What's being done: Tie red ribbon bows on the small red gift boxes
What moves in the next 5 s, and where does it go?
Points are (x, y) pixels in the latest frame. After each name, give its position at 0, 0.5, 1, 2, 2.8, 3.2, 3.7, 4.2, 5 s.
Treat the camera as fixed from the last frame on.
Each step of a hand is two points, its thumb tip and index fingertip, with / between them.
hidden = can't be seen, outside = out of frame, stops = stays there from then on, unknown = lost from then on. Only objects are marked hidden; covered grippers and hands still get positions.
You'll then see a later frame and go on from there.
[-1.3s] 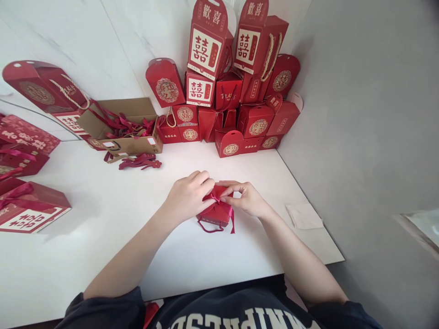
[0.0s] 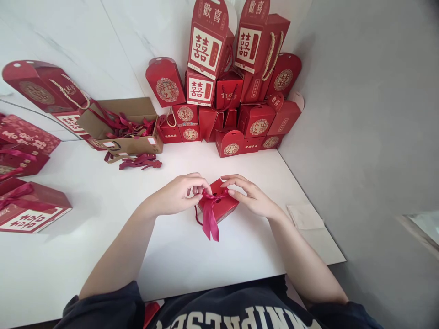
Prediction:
red satin ribbon: (211, 206) (211, 205) (212, 210) (217, 213) (216, 209) (215, 206) stops
left hand: (203, 196)/(212, 198) (205, 197)/(208, 195) (210, 204)/(202, 203) (214, 202)/(201, 204) (209, 209)/(204, 203) (211, 202)/(202, 203) (211, 199)/(200, 200) (210, 200)/(203, 204) (206, 191)/(207, 188)
right hand: (231, 190)/(223, 189) (227, 197)/(224, 198) (224, 203)/(228, 206) (223, 193)/(225, 204) (226, 193)/(229, 194) (227, 207)/(234, 210) (242, 201)/(253, 207) (226, 202)/(229, 202) (228, 197)/(228, 199)

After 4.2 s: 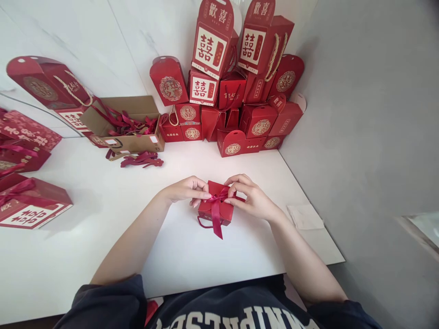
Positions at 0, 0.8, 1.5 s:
left hand: (212, 198)/(205, 202) (208, 189)/(209, 186) (206, 198)/(213, 198)

